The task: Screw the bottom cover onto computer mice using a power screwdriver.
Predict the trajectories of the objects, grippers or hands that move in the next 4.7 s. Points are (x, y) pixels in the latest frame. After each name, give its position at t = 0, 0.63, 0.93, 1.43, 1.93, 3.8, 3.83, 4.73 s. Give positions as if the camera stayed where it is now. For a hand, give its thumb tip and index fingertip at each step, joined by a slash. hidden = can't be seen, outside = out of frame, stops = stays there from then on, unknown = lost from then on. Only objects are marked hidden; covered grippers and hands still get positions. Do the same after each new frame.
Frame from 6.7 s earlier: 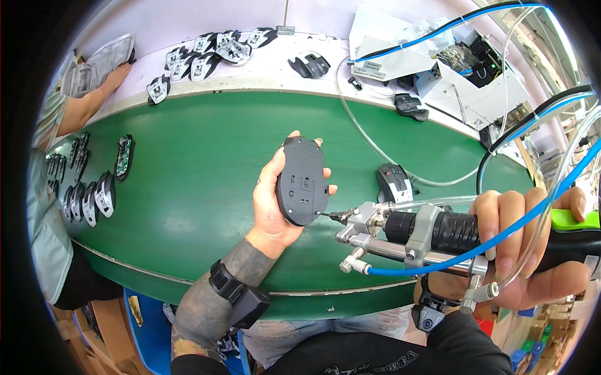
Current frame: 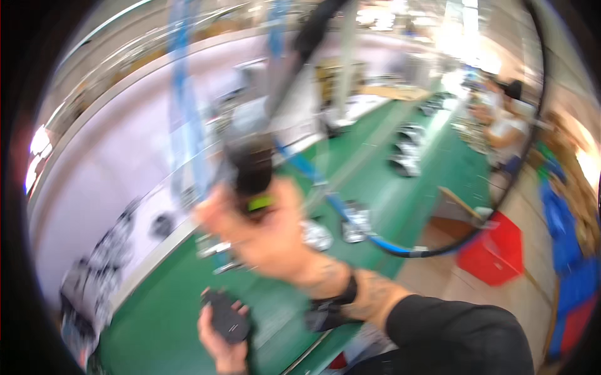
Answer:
power screwdriver: (246, 173) (227, 185) (227, 185) (219, 190) (244, 197) hidden hidden (227, 307)
black computer mouse: (226, 317) (231, 316) (231, 316) (231, 315) (231, 317) (227, 318) (227, 318) (205, 313)
left hand: (206, 307)/(209, 289) (211, 308)/(221, 292) (212, 305)/(222, 291) (211, 305)/(223, 291) (208, 308)/(213, 290) (203, 311)/(213, 286) (203, 311)/(213, 286) (184, 310)/(184, 284)
right hand: (203, 210)/(215, 179) (195, 225)/(205, 168) (194, 228)/(204, 176) (186, 232)/(197, 189) (188, 243)/(193, 188) unknown

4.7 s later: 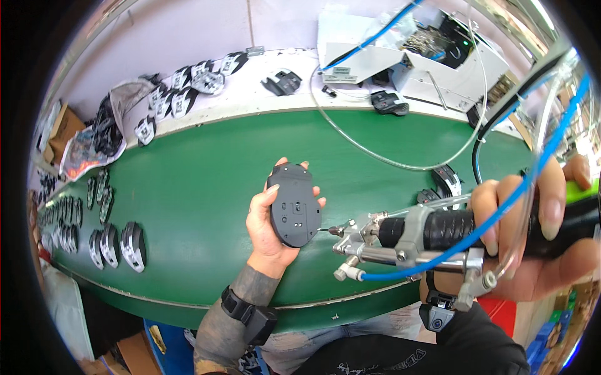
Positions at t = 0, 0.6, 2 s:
power screwdriver: (455, 230) (443, 244) (435, 252)
black computer mouse: (294, 205) (296, 205) (311, 212)
left hand: (273, 189)/(286, 159) (276, 189)/(290, 157) (311, 196)/(308, 172)
right hand: (589, 264)/(580, 150) (587, 289)/(582, 181) unknown

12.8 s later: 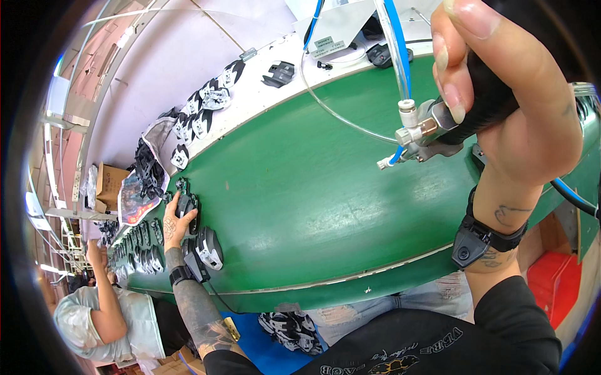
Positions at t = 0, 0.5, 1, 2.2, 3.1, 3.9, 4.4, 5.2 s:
power screwdriver: hidden hidden (486, 91) (505, 69) (503, 116) (428, 153) (418, 137) (432, 189)
black and silver computer mouse: (188, 210) (207, 199) (237, 189) (237, 189) (316, 196) (306, 218) (295, 204) (281, 199)
black and silver computer mouse: hidden hidden hidden (191, 181) (181, 197) stops
left hand: (193, 212)/(177, 191) (219, 192)/(201, 176) (241, 146)/(228, 145) (202, 180)/(192, 170) (304, 174)/(323, 152) (325, 193)/(342, 160) (304, 182)/(319, 151) (288, 178)/(298, 150)

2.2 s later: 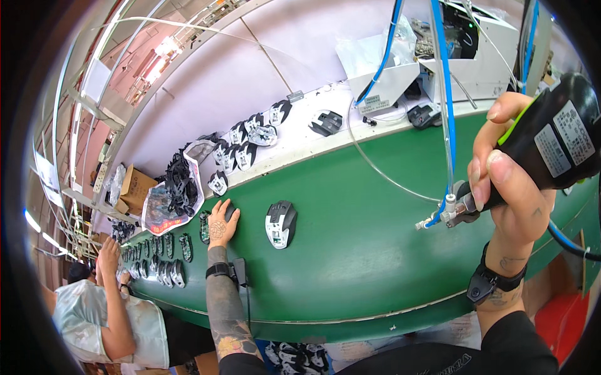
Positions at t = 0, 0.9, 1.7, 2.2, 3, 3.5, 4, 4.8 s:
power screwdriver: (512, 169) (506, 199) (461, 219) (456, 209) (464, 242) (407, 284) (446, 297) (401, 315)
black and silver computer mouse: (280, 224) (364, 245) (357, 262) (348, 250) (335, 244) (326, 252) (334, 250) (336, 260)
black and silver computer mouse: (228, 212) (227, 226) stops
left hand: (236, 213)/(227, 201) (349, 225)/(365, 207) (369, 243)/(381, 216) (350, 232)/(362, 206) (335, 227)/(344, 204) (328, 233)/(341, 207) (336, 229)/(345, 207) (342, 239)/(351, 213)
right hand: (493, 151)/(492, 104) (569, 180)/(556, 88) (570, 236)/(553, 123) (563, 214)/(543, 120) (571, 286)/(579, 162) (473, 366)/(497, 231) outside/(574, 276) outside/(531, 289)

